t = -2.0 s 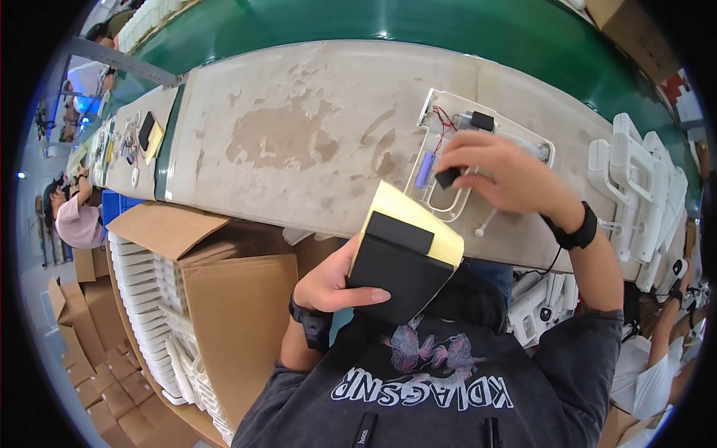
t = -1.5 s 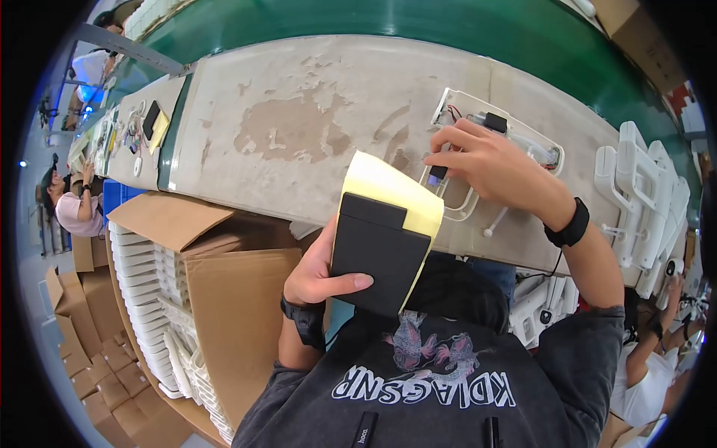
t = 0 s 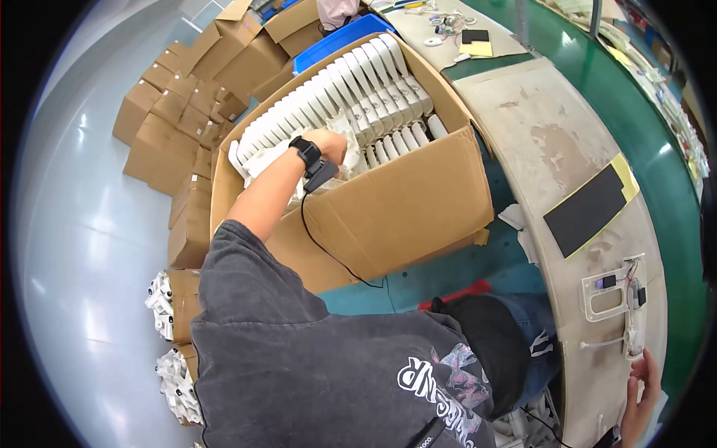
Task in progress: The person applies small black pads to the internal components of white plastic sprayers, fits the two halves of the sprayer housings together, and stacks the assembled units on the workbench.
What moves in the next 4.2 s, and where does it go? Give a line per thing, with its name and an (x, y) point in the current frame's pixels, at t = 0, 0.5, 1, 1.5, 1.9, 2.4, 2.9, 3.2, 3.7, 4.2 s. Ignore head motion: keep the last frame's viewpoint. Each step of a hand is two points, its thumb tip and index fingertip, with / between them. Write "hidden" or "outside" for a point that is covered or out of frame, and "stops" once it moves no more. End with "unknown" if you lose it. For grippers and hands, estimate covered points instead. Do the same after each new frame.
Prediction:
white sprayer half with internal components: (623, 300) (623, 300) (623, 300) (623, 300) (623, 300) (623, 300) (620, 327) (631, 349) (621, 368) (628, 376)
white sprayer cover half: hidden (307, 118) (604, 283) (640, 292) (634, 297) (631, 297) (639, 323) (627, 362) (617, 379) (622, 385)
left hand: (332, 177)/(336, 160) (304, 108)/(311, 104) (554, 317)/(550, 314) (628, 224)/(633, 217) (628, 276)/(648, 265) (619, 279)/(641, 264) (623, 307)/(649, 272) (604, 337)/(647, 302) (597, 359)/(644, 348) (605, 382)/(643, 370)
right hand: (634, 377)/(646, 353) (642, 383)/(659, 349) (604, 350)/(656, 313) (632, 356)/(663, 338) (622, 350)/(650, 331) (622, 348)/(643, 329) (616, 372)/(650, 359) (599, 410)/(640, 390) (592, 411)/(636, 397) (605, 404)/(647, 382)

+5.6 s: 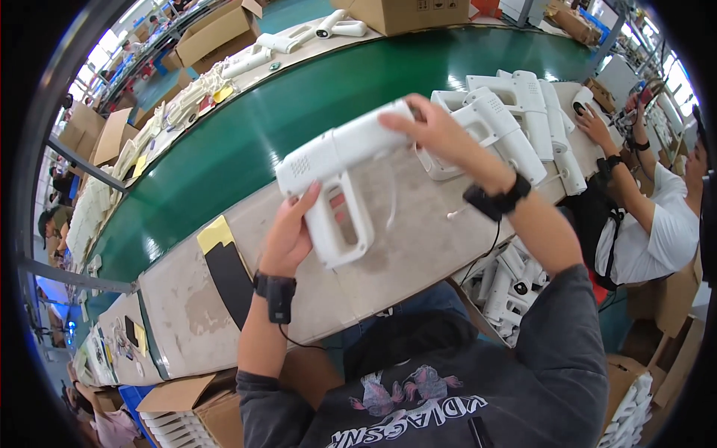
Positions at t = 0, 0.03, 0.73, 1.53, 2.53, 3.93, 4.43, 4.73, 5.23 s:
white sprayer cover half: (339, 157) (339, 149) (391, 134) (391, 138) (397, 137) stops
assembled white sprayer: hidden hidden hidden hidden (510, 260) (592, 132) (558, 112) (567, 134) (567, 134)
left hand: (318, 191)/(322, 179) (324, 181)/(327, 170) (386, 145)/(375, 148) (368, 153)/(334, 145) (443, 262)/(446, 257) (450, 258)/(451, 254) stops
right hand: (382, 116)/(388, 115) (384, 105)/(391, 105) (519, 172)/(514, 148) (525, 181)/(539, 156) (495, 272)/(505, 260) (620, 144)/(615, 138) (580, 127)/(575, 129) (581, 144)/(577, 147) (514, 275)/(513, 277)

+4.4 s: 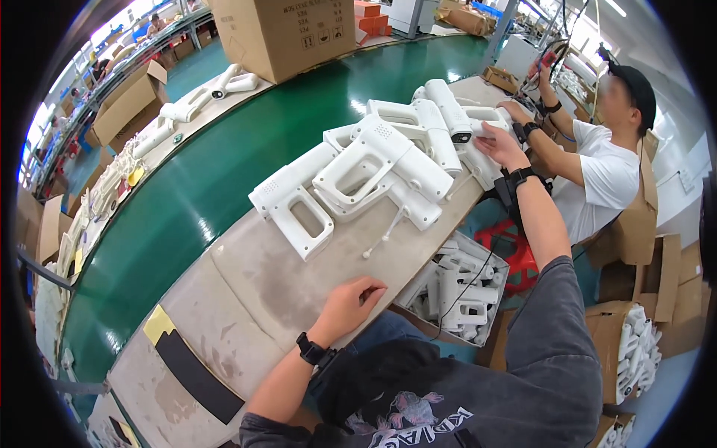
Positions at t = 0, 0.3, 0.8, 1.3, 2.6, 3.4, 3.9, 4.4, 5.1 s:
assembled white sprayer: (457, 114) (463, 128) stops
assembled white sprayer: hidden hidden hidden (441, 295) (461, 293) (509, 271) (476, 271) (451, 284) (433, 294)
left hand: (381, 293)/(382, 288) (382, 294)/(382, 289) (380, 296)/(382, 290) (407, 299)/(424, 267) (395, 292)/(419, 270) (404, 287)/(428, 260) (493, 284)/(469, 246) (460, 281)/(445, 251) (402, 228)/(413, 235)
right hand: (485, 120)/(482, 123) (490, 136)/(487, 140) (458, 282)/(458, 284) (429, 305)/(454, 289) (452, 301)/(476, 278) (503, 287)/(520, 240) (452, 305)/(490, 257) (492, 278)/(494, 251) (515, 276)/(490, 257)

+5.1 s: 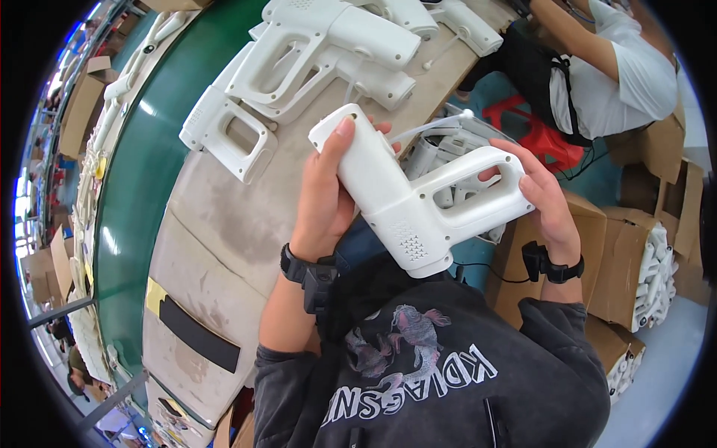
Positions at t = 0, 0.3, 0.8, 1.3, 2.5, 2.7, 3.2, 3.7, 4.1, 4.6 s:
assembled white sprayer: (409, 202) (409, 196) (407, 204) (392, 217) (427, 225) (428, 213) (427, 204) (443, 201) (492, 198) (490, 163)
left hand: (343, 118)/(372, 122) (348, 129)/(381, 132) (388, 160)/(388, 138) (374, 153)/(374, 147) (418, 235)/(406, 212) (423, 243)/(407, 215) (425, 228)/(406, 212) (412, 230)/(404, 194) (368, 201)/(357, 151) (369, 206)/(358, 149)
right hand: (528, 177)/(493, 144) (515, 178)/(487, 145) (516, 199)/(485, 157) (483, 207)/(446, 181) (431, 234)/(417, 224) (434, 208)/(421, 210) (432, 203)/(427, 217) (454, 194)/(442, 205) (488, 195)/(486, 207) (486, 164)/(495, 175)

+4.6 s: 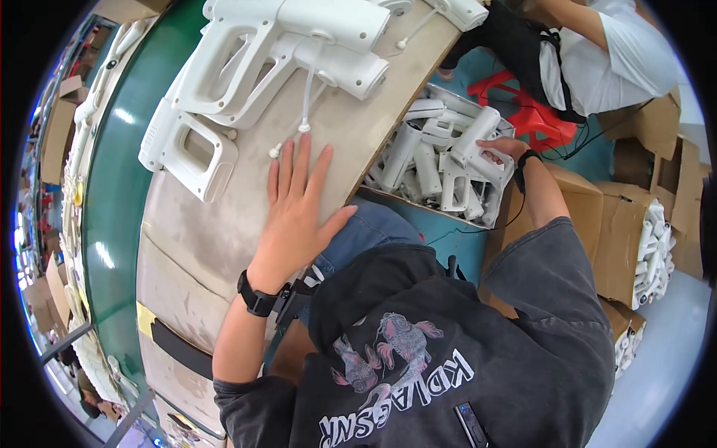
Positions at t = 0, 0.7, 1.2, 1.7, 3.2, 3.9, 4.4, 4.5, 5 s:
left hand: (346, 208)/(327, 147) (342, 215)/(325, 145) (339, 226)/(333, 143) (320, 237)/(308, 154) (309, 270)/(283, 170) (320, 270)/(292, 175) stops
right hand: (475, 144)/(484, 156) (459, 138)/(468, 134) (368, 169)/(366, 164) (350, 179)/(345, 162) (343, 144)/(348, 144) (356, 174)/(363, 170) (344, 155)/(347, 154) stops

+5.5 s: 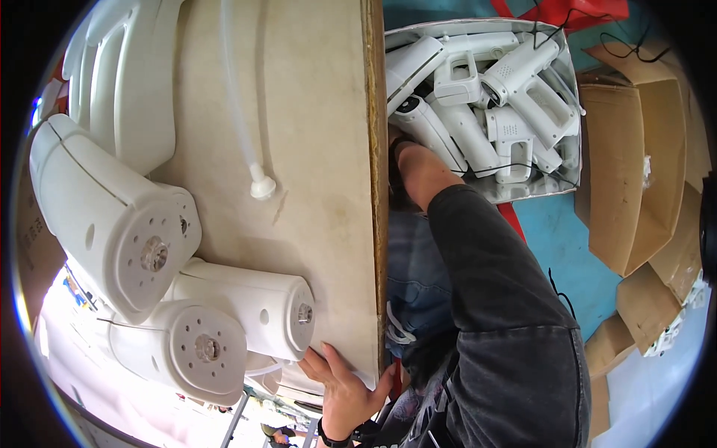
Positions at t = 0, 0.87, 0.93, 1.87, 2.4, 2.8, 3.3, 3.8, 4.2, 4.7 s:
small black pad: hidden hidden hidden hidden (320, 435) (278, 430) (268, 417) stops
small black pad: hidden hidden hidden (444, 202) (324, 438) (278, 431) (267, 417) (246, 404) (248, 411) (257, 403)
right hand: (363, 131)/(362, 125) (359, 133)/(358, 126) (365, 137)/(364, 132) (479, 220)/(435, 220) outside (262, 432)/(248, 424) (266, 420)/(253, 410) (247, 406)/(238, 402) (259, 413)/(233, 408) (265, 402)/(251, 404)

